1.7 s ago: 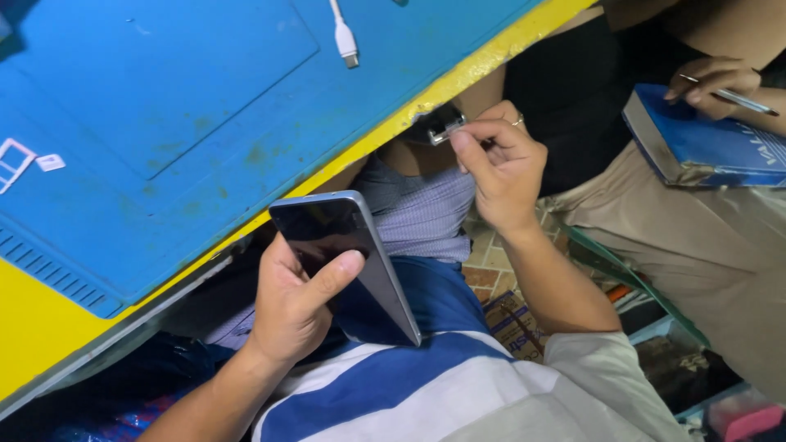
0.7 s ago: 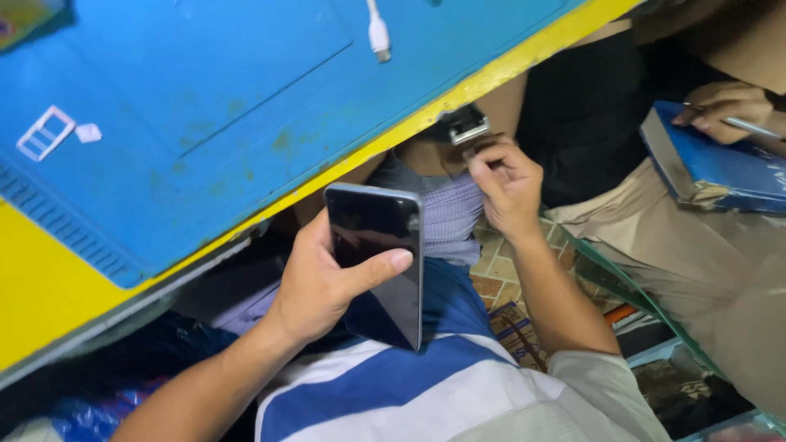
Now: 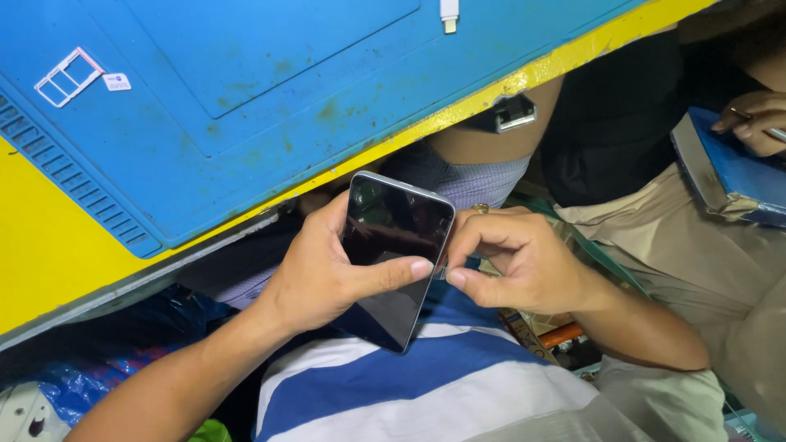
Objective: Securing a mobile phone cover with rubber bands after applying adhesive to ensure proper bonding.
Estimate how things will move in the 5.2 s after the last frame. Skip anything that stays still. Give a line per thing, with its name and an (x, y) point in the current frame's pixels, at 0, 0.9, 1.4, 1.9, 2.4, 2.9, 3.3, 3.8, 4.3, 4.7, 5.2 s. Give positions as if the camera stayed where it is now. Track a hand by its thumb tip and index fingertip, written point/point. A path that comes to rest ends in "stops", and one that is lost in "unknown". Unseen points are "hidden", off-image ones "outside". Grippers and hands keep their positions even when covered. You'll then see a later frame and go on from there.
smartphone with black screen and silver-blue frame: (391, 258) (396, 273) (407, 305) (406, 305) (364, 242) (386, 232) (378, 232) stops
small strip of clear tape: hidden hidden hidden hidden hidden hidden (522, 120) (518, 139) (510, 138) (449, 267) (423, 310)
left hand: (425, 266)/(414, 221) (415, 257)/(415, 225) (414, 242)/(430, 239) (409, 259)/(433, 243) (350, 233)/(371, 198) (393, 253)/(391, 196) (381, 245)/(387, 206) (388, 256)/(389, 214) (400, 270)/(388, 216) (403, 279)/(384, 203) (403, 294)/(377, 203)
right hand: (446, 277)/(450, 276) (445, 284)/(447, 280) (422, 281)/(439, 261) (430, 225)/(460, 224) (524, 132)/(526, 106) (518, 118)/(530, 117) (531, 117)/(533, 115) (523, 152)/(517, 151) (510, 133)/(506, 148) (452, 265)/(453, 267) (427, 307)/(428, 307)

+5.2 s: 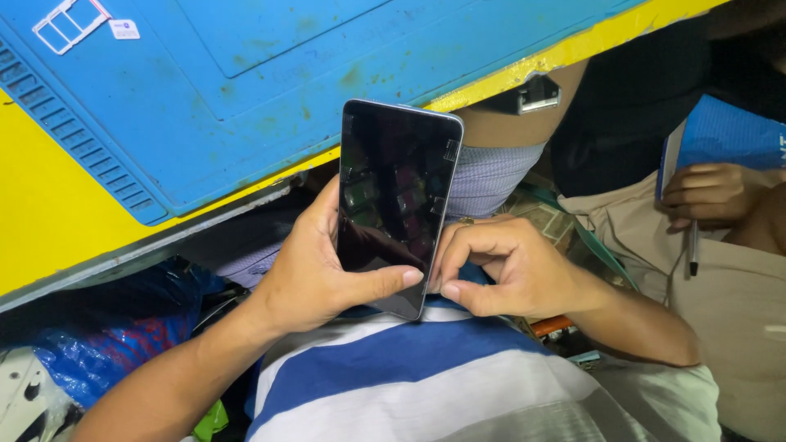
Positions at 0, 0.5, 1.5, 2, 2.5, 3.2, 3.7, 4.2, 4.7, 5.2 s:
smartphone with black screen and silver-blue frame: (393, 209) (394, 203) (390, 211) (374, 229) (383, 223) (407, 200) (405, 191) (402, 192) (403, 196) (403, 204)
small strip of clear tape: (436, 291) (429, 290) (418, 295) hidden hidden hidden hidden hidden hidden hidden
small strip of clear tape: hidden hidden hidden hidden hidden hidden (539, 99) (534, 117) (533, 123) (441, 256)
left hand: (417, 274)/(394, 178) (421, 293)/(383, 167) (393, 229)/(382, 151) (360, 235)/(357, 212) (372, 231)/(381, 198) (418, 220)/(415, 169) (421, 213)/(415, 174) (422, 216)/(409, 166) (433, 231)/(414, 167) (425, 243)/(406, 176)
right hand: (441, 289)/(442, 288) (439, 292)/(441, 289) (435, 293)/(428, 288) (386, 313)/(405, 283) (423, 225)/(451, 208) (536, 110)/(541, 88) (542, 99)/(545, 98) (533, 128)/(528, 132) (534, 128)/(530, 131) (448, 260)/(451, 255)

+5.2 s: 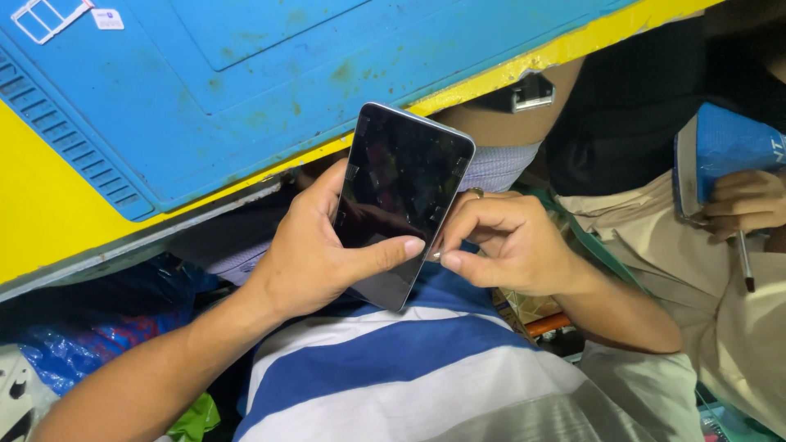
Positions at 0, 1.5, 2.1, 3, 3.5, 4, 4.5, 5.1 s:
smartphone with black screen and silver-blue frame: (397, 203) (386, 232) (371, 240) (395, 237) (444, 294) (374, 310) (448, 251) (453, 222)
left hand: (418, 242)/(400, 175) (388, 209)/(414, 184) (361, 214)/(397, 197) (222, 281)/(274, 281) (444, 316)/(435, 262) (353, 228)/(390, 243) (446, 234)/(434, 203) (463, 209)/(435, 189)
right hand: (441, 259)/(445, 254) (400, 279)/(417, 260) (374, 237)/(406, 210) (479, 261)/(476, 224) (454, 315)/(452, 280) (559, 117)/(597, 81) (533, 112)/(547, 93) (538, 97)/(543, 95)

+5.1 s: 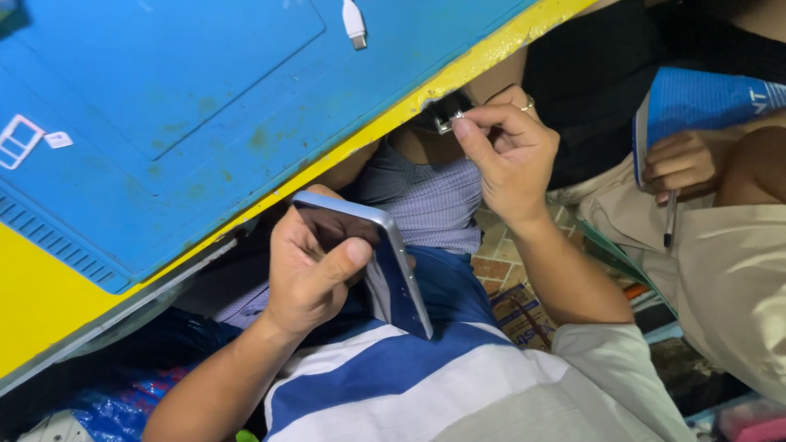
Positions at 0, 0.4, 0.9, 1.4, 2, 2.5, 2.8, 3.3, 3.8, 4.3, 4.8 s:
smartphone with black screen and silver-blue frame: (368, 258) (365, 251) (380, 252) (386, 250) (379, 254) (376, 256) (372, 254) (380, 293) (359, 302) (363, 275) (371, 261)
small strip of clear tape: (457, 118) (463, 134) (460, 133) (456, 247) (433, 257) (430, 260) (429, 250) hidden hidden hidden hidden
left hand: (365, 247)/(356, 228) (368, 231)/(362, 223) (389, 226)/(381, 206) (427, 238)/(419, 211) (424, 258)/(406, 229) (421, 256)/(408, 229) (419, 251)/(406, 229) (368, 284)/(390, 248) (341, 309)/(380, 266) (377, 324)/(365, 271) (402, 286)/(359, 263)
right hand: (457, 119)/(462, 116) (468, 141)/(465, 137) (460, 135)/(456, 134) (456, 247)/(462, 245) (436, 262)/(439, 255) (435, 265)/(436, 254) (433, 254)/(436, 244) (391, 279)/(398, 255) (366, 300)/(384, 281) (480, 127)/(497, 104) (452, 123)/(465, 113)

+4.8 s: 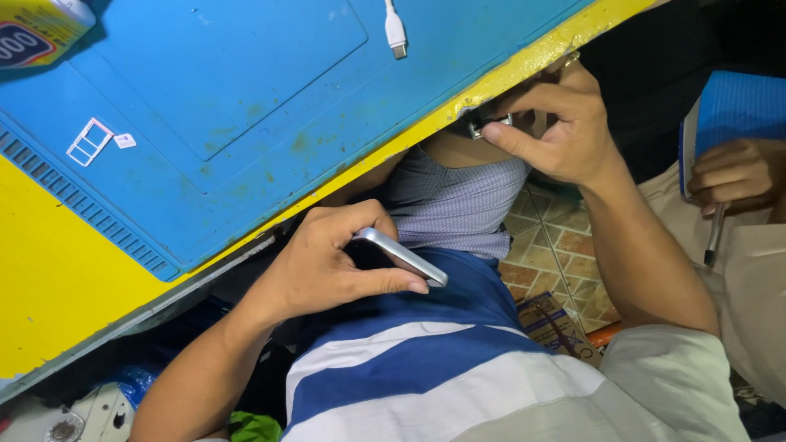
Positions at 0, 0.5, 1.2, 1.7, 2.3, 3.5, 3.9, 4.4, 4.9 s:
smartphone with black screen and silver-blue frame: (395, 260) (380, 255) (380, 258) (377, 277) (383, 300) (379, 301) (382, 297) (340, 319) (307, 360)
small strip of clear tape: hidden (494, 127) (488, 139) (471, 163) (412, 327) (409, 325) (409, 317) hidden hidden
left hand: (424, 286)/(384, 262) (413, 282)/(378, 256) (409, 286)/(379, 259) (410, 311)/(383, 284) (395, 345)/(375, 300) (393, 326)/(370, 304) (400, 339)/(379, 300) (365, 356)/(364, 318) (283, 345)/(338, 346)
right hand: (482, 127)/(495, 116) (493, 126)/(501, 122) (489, 144)/(486, 139) (473, 167)/(473, 162) (421, 329)/(422, 330) (416, 327)/(420, 329) (411, 321)/(407, 322) (375, 338)/(383, 332) (316, 359)/(331, 315)

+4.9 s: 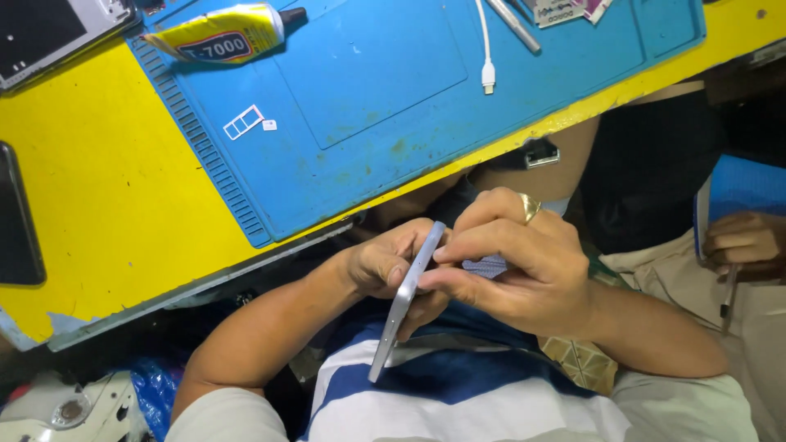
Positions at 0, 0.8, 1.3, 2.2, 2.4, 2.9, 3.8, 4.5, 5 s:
smartphone with black screen and silver-blue frame: (405, 297) (440, 235) (407, 185) (447, 266) (458, 255) (467, 248) (470, 260) (471, 237) (468, 241)
left hand: (396, 275)/(426, 296) (403, 177)/(433, 186) (305, 162)/(392, 126) (432, 259)/(428, 258) (442, 247)/(437, 255) (418, 199)/(480, 200) (478, 236)/(472, 247) (478, 230)/(473, 234) (473, 232)/(470, 231)
right hand: (424, 286)/(443, 252) (523, 231)/(453, 229) (525, 197)/(427, 206) (451, 274)/(466, 245) (470, 265)/(485, 230) (446, 372)/(421, 321) (536, 160)/(538, 139) (555, 152)/(547, 153) (549, 176)/(548, 176)

